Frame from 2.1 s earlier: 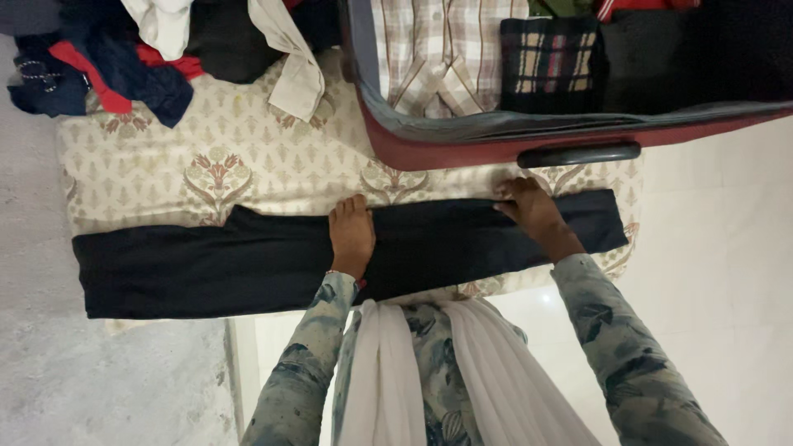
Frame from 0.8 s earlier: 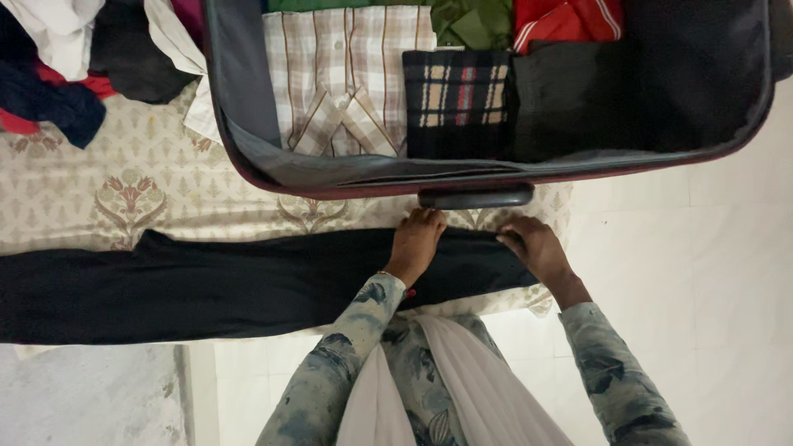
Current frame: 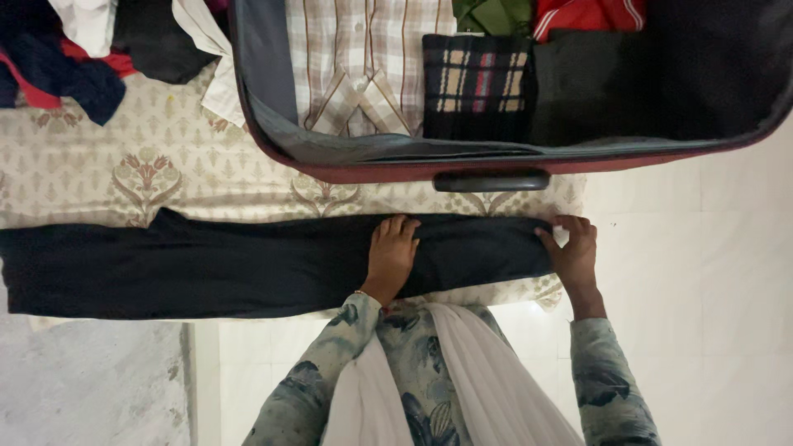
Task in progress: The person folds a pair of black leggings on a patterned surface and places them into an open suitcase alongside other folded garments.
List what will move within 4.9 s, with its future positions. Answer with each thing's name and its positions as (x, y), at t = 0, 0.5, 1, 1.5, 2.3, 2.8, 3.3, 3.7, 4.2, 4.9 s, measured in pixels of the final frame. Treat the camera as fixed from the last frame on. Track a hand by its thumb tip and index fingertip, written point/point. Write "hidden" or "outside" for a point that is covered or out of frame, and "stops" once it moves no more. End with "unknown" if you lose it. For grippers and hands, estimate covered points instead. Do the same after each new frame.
black leggings: (283, 264) (282, 270) (293, 266) (296, 274) (283, 273) (276, 271) (264, 271) (257, 274) (269, 277) (293, 268)
left hand: (417, 242)/(416, 222) (399, 260)/(399, 237) (392, 305)/(388, 285) (290, 263)/(288, 244) (235, 238)/(241, 222) (177, 224)/(158, 215) (150, 208)/(146, 198) (185, 329)/(182, 312) (183, 335)/(186, 329) (297, 316)/(302, 305)
right hand: (540, 230)/(554, 220) (553, 226)/(569, 215) (553, 228)/(576, 215) (390, 241)/(388, 232) (350, 232)/(354, 222) (315, 234)/(317, 215) (319, 231)/(323, 216) (257, 321)/(259, 304) (264, 332)/(267, 324) (372, 297)/(374, 292)

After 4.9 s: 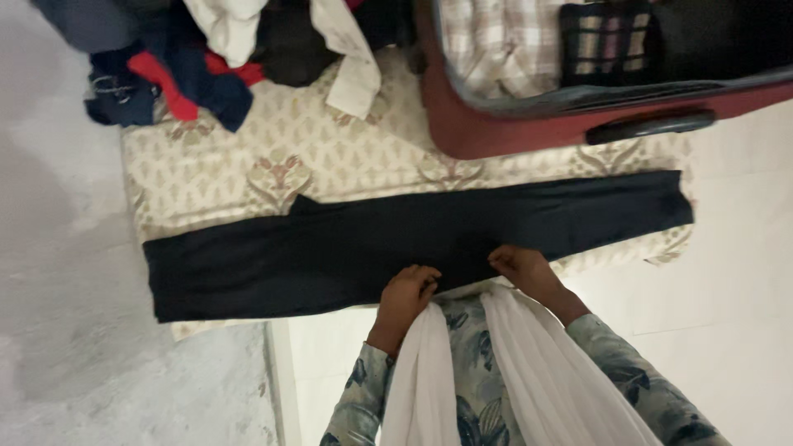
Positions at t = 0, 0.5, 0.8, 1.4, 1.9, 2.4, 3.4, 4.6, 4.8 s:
black leggings: (415, 244) (393, 241) (395, 235) (407, 231) (376, 238) (369, 245) (336, 251) (311, 256) (289, 262)
left hand: (433, 287)/(436, 275) (483, 267)/(481, 259) (503, 262)/(503, 245) (504, 261)/(499, 245) (473, 236)/(481, 234) (506, 236)/(504, 227) (441, 239)/(425, 221) (380, 231)/(392, 214) (337, 237)/(347, 223)
right hand: (494, 265)/(492, 261) (589, 239)/(592, 232) (641, 204)/(670, 193) (641, 193)/(656, 194) (540, 242)/(541, 222) (587, 226)/(603, 214) (521, 228)/(529, 210) (431, 232)/(442, 219) (357, 251)/(354, 238)

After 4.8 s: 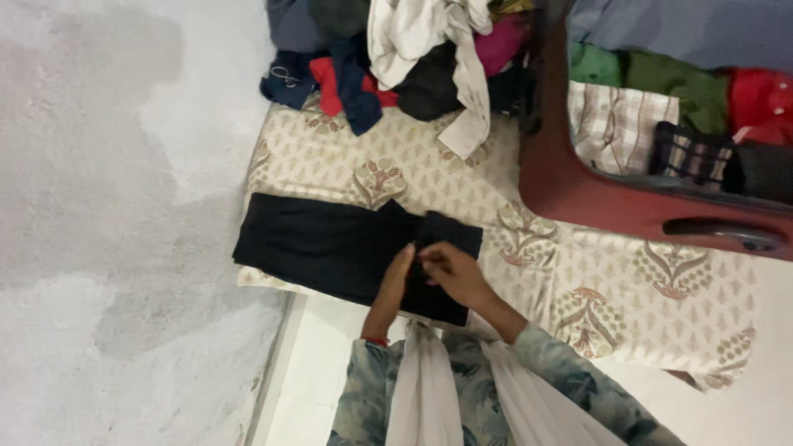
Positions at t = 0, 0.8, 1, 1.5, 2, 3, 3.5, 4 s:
black leggings: (359, 256) (350, 259) (350, 259) (348, 256) (377, 262) (328, 251) (331, 261) (325, 251)
left hand: (406, 252)/(413, 246) (364, 273)/(360, 248) (368, 273)/(360, 248) (378, 270)/(374, 244) (412, 282)/(414, 260) (294, 280)/(279, 267) (297, 281)/(265, 285) (276, 288)/(268, 284)
right hand: (424, 267)/(424, 256) (445, 280)/(455, 279) (443, 274)/(463, 270) (441, 255)/(452, 243) (475, 270)/(492, 260) (294, 248)/(297, 222) (312, 230)/(306, 204) (350, 319)/(341, 310)

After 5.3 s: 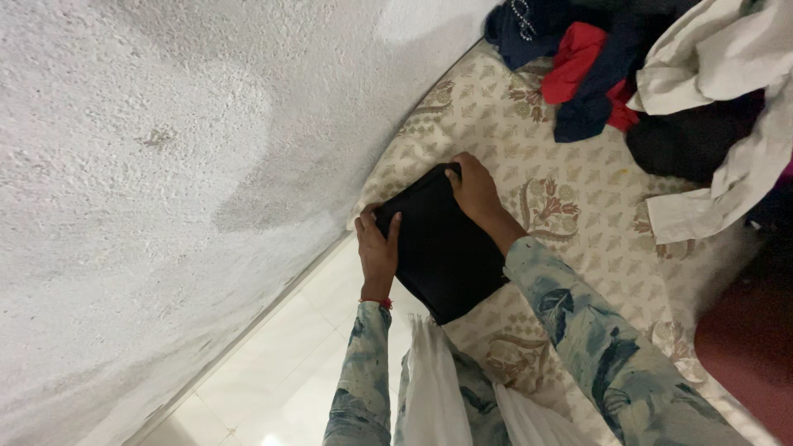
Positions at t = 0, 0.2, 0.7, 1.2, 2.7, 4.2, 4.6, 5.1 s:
black leggings: (444, 242) (444, 242) (462, 242) (549, 244) (532, 260) (515, 254) (513, 264) (527, 288)
left hand: (399, 214)/(375, 204) (398, 217)/(377, 206) (426, 224)/(406, 216) (512, 310)/(522, 290) (463, 220)/(483, 194) (496, 281)/(463, 258) (507, 294)/(489, 275) (512, 303)/(495, 270)
right hand: (447, 172)/(455, 165) (435, 184)/(447, 166) (468, 198)/(469, 176) (591, 306)/(600, 278) (498, 300)/(522, 267) (547, 288)/(585, 277) (534, 288)/(555, 287) (544, 310)/(555, 276)

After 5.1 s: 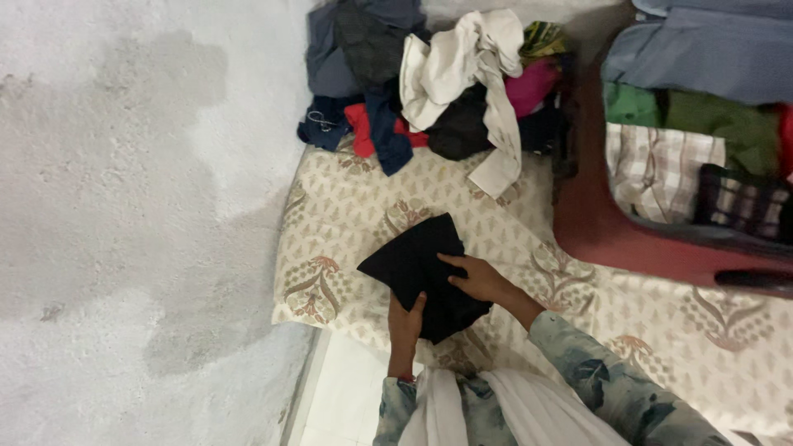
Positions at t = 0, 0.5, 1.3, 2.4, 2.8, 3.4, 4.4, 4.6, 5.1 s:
black leggings: (428, 275) (467, 268) (677, 215) (632, 191) (622, 194) (630, 196) (633, 191) (623, 195) (620, 203)
left hand: (424, 293)/(402, 280) (459, 280)/(438, 259) (660, 233)/(625, 202) (583, 209)/(580, 162) (572, 209)/(570, 186) (602, 229)/(582, 231) (593, 196)/(608, 159) (582, 183)/(587, 157) (557, 215)/(569, 181)
right hand: (449, 281)/(437, 253) (496, 274)/(489, 235) (724, 229)/(726, 177) (650, 228)/(657, 183) (647, 242)/(652, 192) (655, 250)/(646, 236) (644, 226)/(639, 195) (644, 224)/(648, 166) (644, 245)/(645, 171)

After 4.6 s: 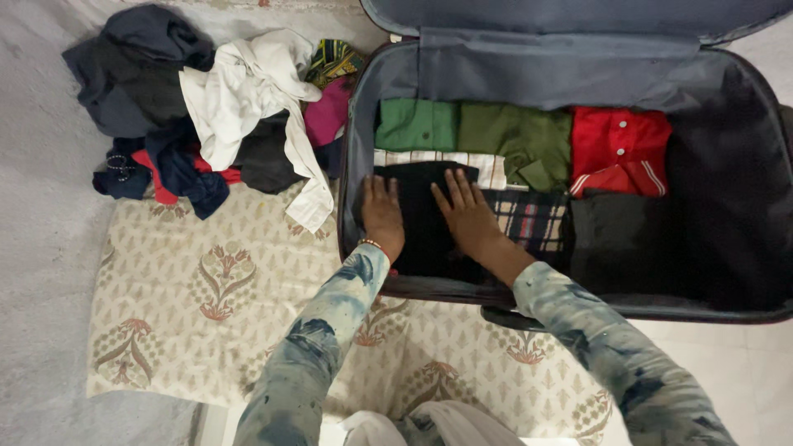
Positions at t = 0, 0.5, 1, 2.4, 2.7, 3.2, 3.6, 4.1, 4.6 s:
left hand: (391, 204)/(392, 175) (364, 247)/(380, 203) (381, 223)/(379, 189) (419, 293)/(416, 283) (414, 306)/(411, 292) (415, 340)/(415, 300) (418, 351)/(419, 306) (412, 351)/(417, 306) (403, 356)/(410, 307)
right hand: (449, 246)/(436, 185) (450, 268)/(439, 190) (442, 244)/(432, 202) (449, 268)/(462, 278) (446, 276)/(458, 289) (439, 309)/(457, 282) (414, 328)/(458, 297) (412, 325)/(454, 295) (408, 329)/(446, 301)

